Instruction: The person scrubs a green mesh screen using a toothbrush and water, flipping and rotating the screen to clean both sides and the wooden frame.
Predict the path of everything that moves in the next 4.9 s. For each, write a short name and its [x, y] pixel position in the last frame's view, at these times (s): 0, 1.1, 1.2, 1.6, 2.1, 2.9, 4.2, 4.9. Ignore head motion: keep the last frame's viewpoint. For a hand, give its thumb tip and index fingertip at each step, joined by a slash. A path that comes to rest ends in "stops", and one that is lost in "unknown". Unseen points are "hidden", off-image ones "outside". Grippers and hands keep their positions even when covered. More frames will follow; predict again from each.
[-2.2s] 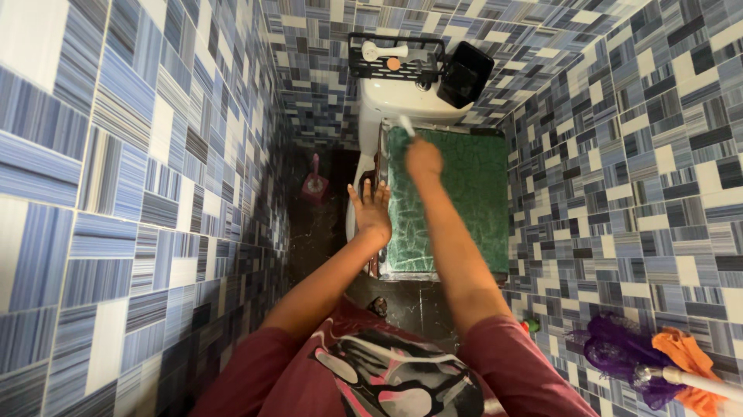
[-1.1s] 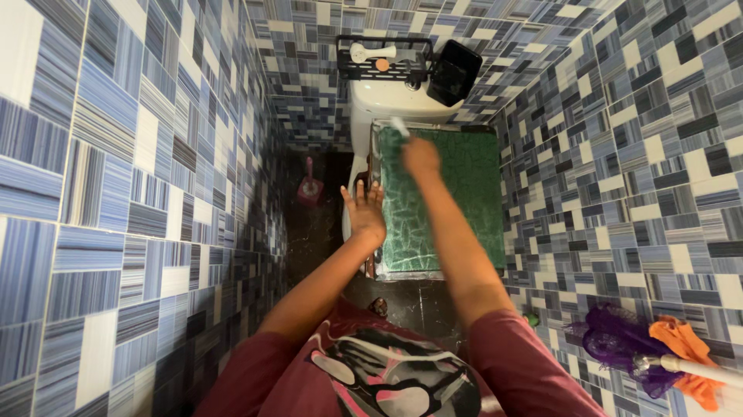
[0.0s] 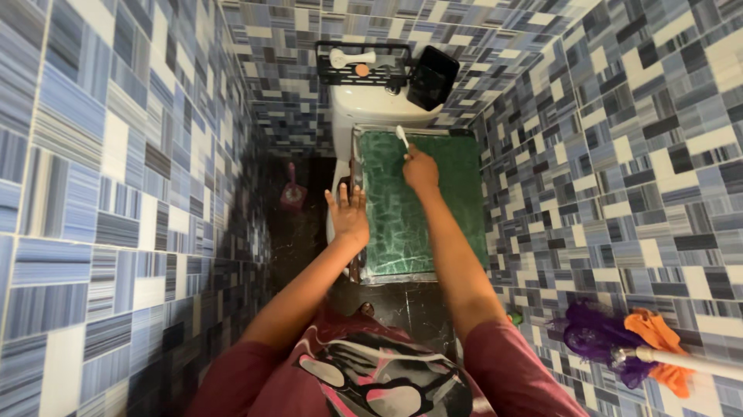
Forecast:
green mat with black border: [419, 204] [419, 204] [419, 204] [410, 203] [412, 197] [424, 203] [398, 201] [401, 210]
green and white toothbrush: [405, 142] [511, 286] [511, 285] [510, 300] [516, 310] [497, 281] [506, 272] [514, 295]
left hand: [358, 223]/[362, 189] [355, 172]/[350, 168] [355, 161]/[349, 155] [349, 123]/[347, 119] [365, 113]/[356, 118] [370, 186]/[357, 182] [332, 180]/[326, 178] [308, 181]/[298, 178]
right hand: [408, 156]/[411, 146] [499, 298]/[509, 289] [499, 298]/[509, 290] [499, 312]/[509, 306] [503, 321]/[512, 312] [487, 294]/[494, 287] [493, 264]/[487, 276] [494, 282]/[493, 294]

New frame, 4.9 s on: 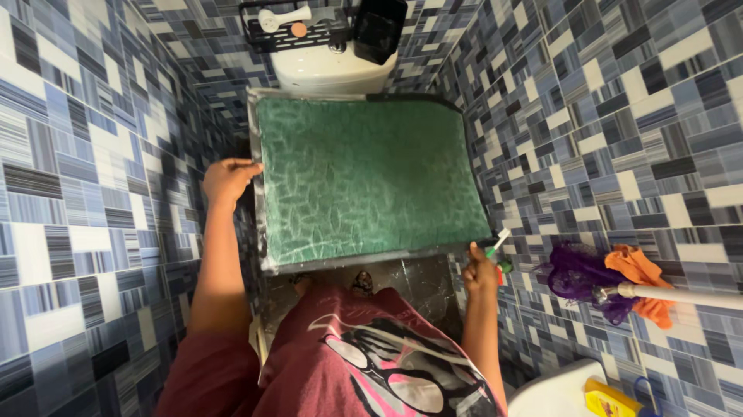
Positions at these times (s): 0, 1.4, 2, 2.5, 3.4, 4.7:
green and white toothbrush: [495, 246] [380, 122] [362, 121] [365, 123] [421, 120] [369, 123]
left hand: [260, 168]/[250, 166] [373, 240]/[364, 172] stops
right hand: [473, 237]/[474, 248] [382, 146]/[384, 122] [371, 151]/[370, 122] [374, 144]/[375, 122] [412, 137]/[413, 120] [378, 144]/[375, 124]

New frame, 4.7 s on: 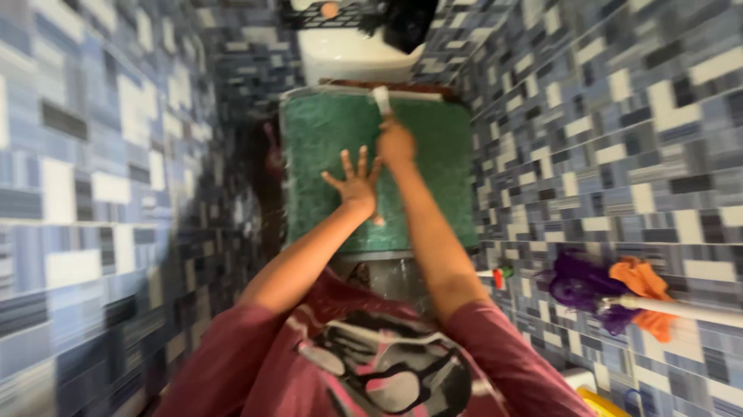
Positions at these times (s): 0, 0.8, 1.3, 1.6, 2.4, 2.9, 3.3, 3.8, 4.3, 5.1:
green mat with black border: [376, 171] [376, 171] [376, 171] [376, 171] [369, 180] [369, 183] [353, 184] [353, 181] [377, 180] [380, 176]
green and white toothbrush: [385, 110] [453, 115] [443, 113] [488, 136] [486, 190] [505, 183] [491, 162] [483, 164] [481, 162] [393, 112]
left hand: [378, 225]/[378, 156] [373, 227]/[370, 163] [370, 228]/[366, 163] [365, 208]/[341, 167] [267, 187]/[259, 182] [247, 190]/[236, 186] [221, 192]/[212, 190] [235, 192]/[226, 200] [316, 173]/[280, 165] [404, 237]/[393, 177]
right hand: [392, 131]/[392, 111] [443, 130]/[446, 116] [439, 126]/[439, 111] [475, 137]/[479, 136] [483, 185]/[473, 192] [494, 178]/[491, 194] [481, 174]/[481, 186] [469, 178]/[470, 181] [471, 173]/[474, 179] [404, 135]/[404, 115]

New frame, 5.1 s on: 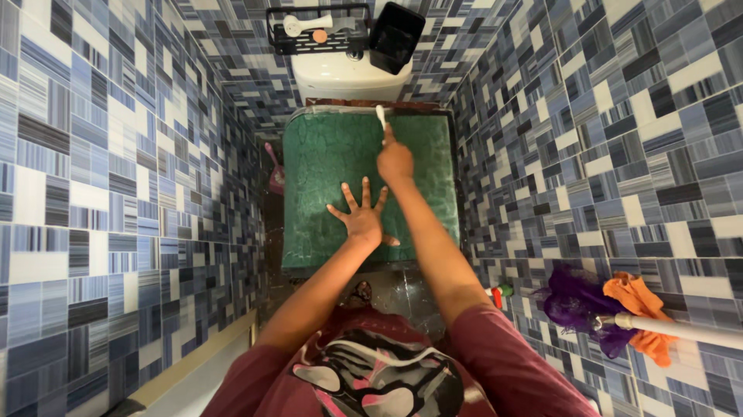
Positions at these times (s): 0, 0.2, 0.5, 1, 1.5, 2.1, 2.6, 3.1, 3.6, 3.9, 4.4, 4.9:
green and white toothbrush: [384, 125] [429, 123] [390, 124] [395, 127] [372, 126] [425, 123] [410, 126] [476, 148] [463, 139] [443, 139] [412, 126] [418, 119]
left hand: [396, 248]/[384, 188] [396, 247]/[383, 187] [396, 246]/[385, 187] [398, 245]/[385, 186] [397, 245]/[385, 188] [397, 243]/[385, 184] [397, 244]/[384, 186] [397, 244]/[383, 185] [384, 243]/[372, 184] [363, 243]/[353, 181] [384, 233]/[364, 181] [386, 230]/[379, 179]
right hand: [396, 147]/[396, 128] [422, 142]/[421, 127] [401, 145]/[398, 130] [404, 150]/[405, 129] [385, 146]/[382, 130] [428, 142]/[427, 125] [417, 143]/[415, 126] [456, 158]/[468, 160] [450, 159]/[455, 158] [433, 161]/[438, 161] [415, 143]/[417, 124] [418, 137]/[421, 117]

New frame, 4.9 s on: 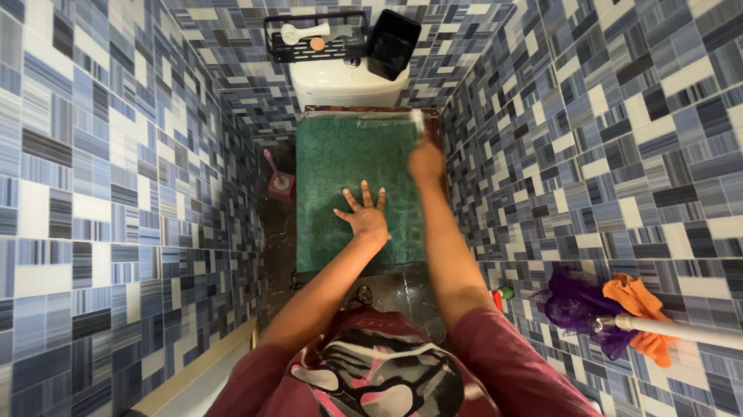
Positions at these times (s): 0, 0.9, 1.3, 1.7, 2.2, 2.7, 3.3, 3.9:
green and white toothbrush: [419, 129] [432, 126] [440, 128] [440, 152] [441, 168] [435, 141] [437, 181] [442, 226]
left hand: [388, 239]/[381, 188] [392, 240]/[385, 189] [392, 244]/[401, 193] [387, 239]/[400, 190] [389, 240]/[400, 189] [388, 241]/[399, 190] [386, 245]/[399, 194] [385, 249]/[399, 197]
right hand: [420, 147]/[422, 127] [441, 138]/[438, 128] [453, 142]/[444, 129] [457, 161]/[446, 153] [455, 179]/[450, 177] [450, 158]/[441, 146] [453, 202]/[443, 185] [454, 247]/[449, 230]

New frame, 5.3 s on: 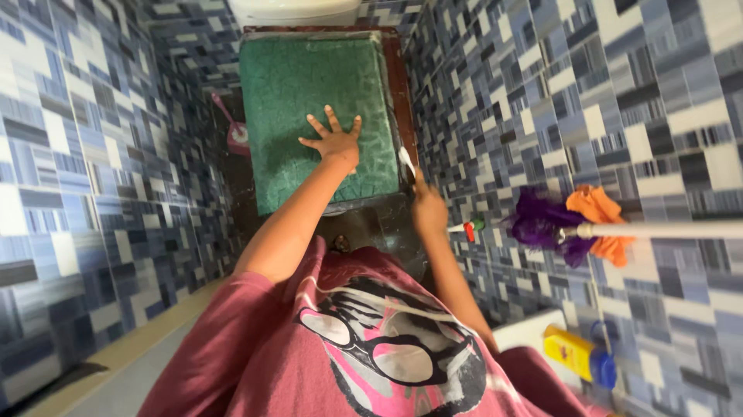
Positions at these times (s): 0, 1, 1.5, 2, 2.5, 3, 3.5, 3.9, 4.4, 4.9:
green and white toothbrush: [411, 167] [403, 183] [399, 147] [396, 155] [394, 153] [399, 178] [399, 138] [401, 154] [404, 145] [388, 70]
left hand: [350, 173]/[359, 116] [355, 170]/[361, 117] [355, 168]/[361, 116] [355, 168]/[362, 117] [355, 166]/[361, 116] [352, 168]/[357, 117] [351, 167]/[357, 114] [351, 167]/[358, 114] [349, 165]/[361, 113] [350, 146]/[379, 113]
right hand: [419, 190]/[417, 169] [406, 205]/[407, 186] [403, 176]/[404, 156] [400, 183]/[402, 164] [400, 178]/[402, 156] [399, 197]/[404, 179] [402, 161]/[404, 143] [409, 179]/[408, 155] [423, 163]/[406, 144] [405, 91]/[394, 73]

